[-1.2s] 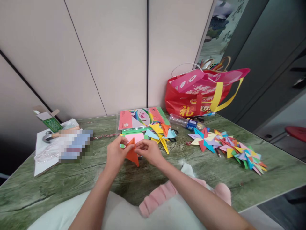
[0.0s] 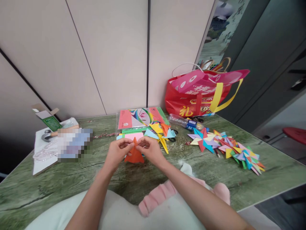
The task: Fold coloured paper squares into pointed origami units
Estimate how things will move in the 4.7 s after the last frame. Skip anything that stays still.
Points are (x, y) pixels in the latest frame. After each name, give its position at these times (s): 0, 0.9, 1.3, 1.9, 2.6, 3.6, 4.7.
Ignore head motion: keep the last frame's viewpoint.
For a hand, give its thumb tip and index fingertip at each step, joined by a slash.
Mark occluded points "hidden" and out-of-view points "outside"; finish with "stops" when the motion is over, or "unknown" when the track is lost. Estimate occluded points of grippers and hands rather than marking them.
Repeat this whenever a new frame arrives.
orange folded paper: (134, 153) (133, 153) (133, 153) (133, 155) (135, 153) (134, 144) (136, 145)
left hand: (137, 144)/(134, 144) (136, 144)/(136, 146) (136, 145)/(135, 144) (136, 146)/(135, 147) (139, 149)/(138, 159) (131, 145)/(130, 151) (136, 145)/(137, 149)
right hand: (136, 147)/(137, 145) (135, 147)/(138, 144) (136, 145)/(138, 145) (136, 144)/(137, 141) (134, 147)/(134, 145) (134, 142)/(133, 145) (136, 145)/(135, 139)

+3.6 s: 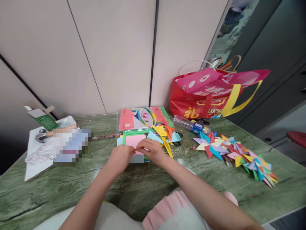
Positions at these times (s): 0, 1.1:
left hand: (135, 150)/(133, 157) (140, 152)/(141, 156)

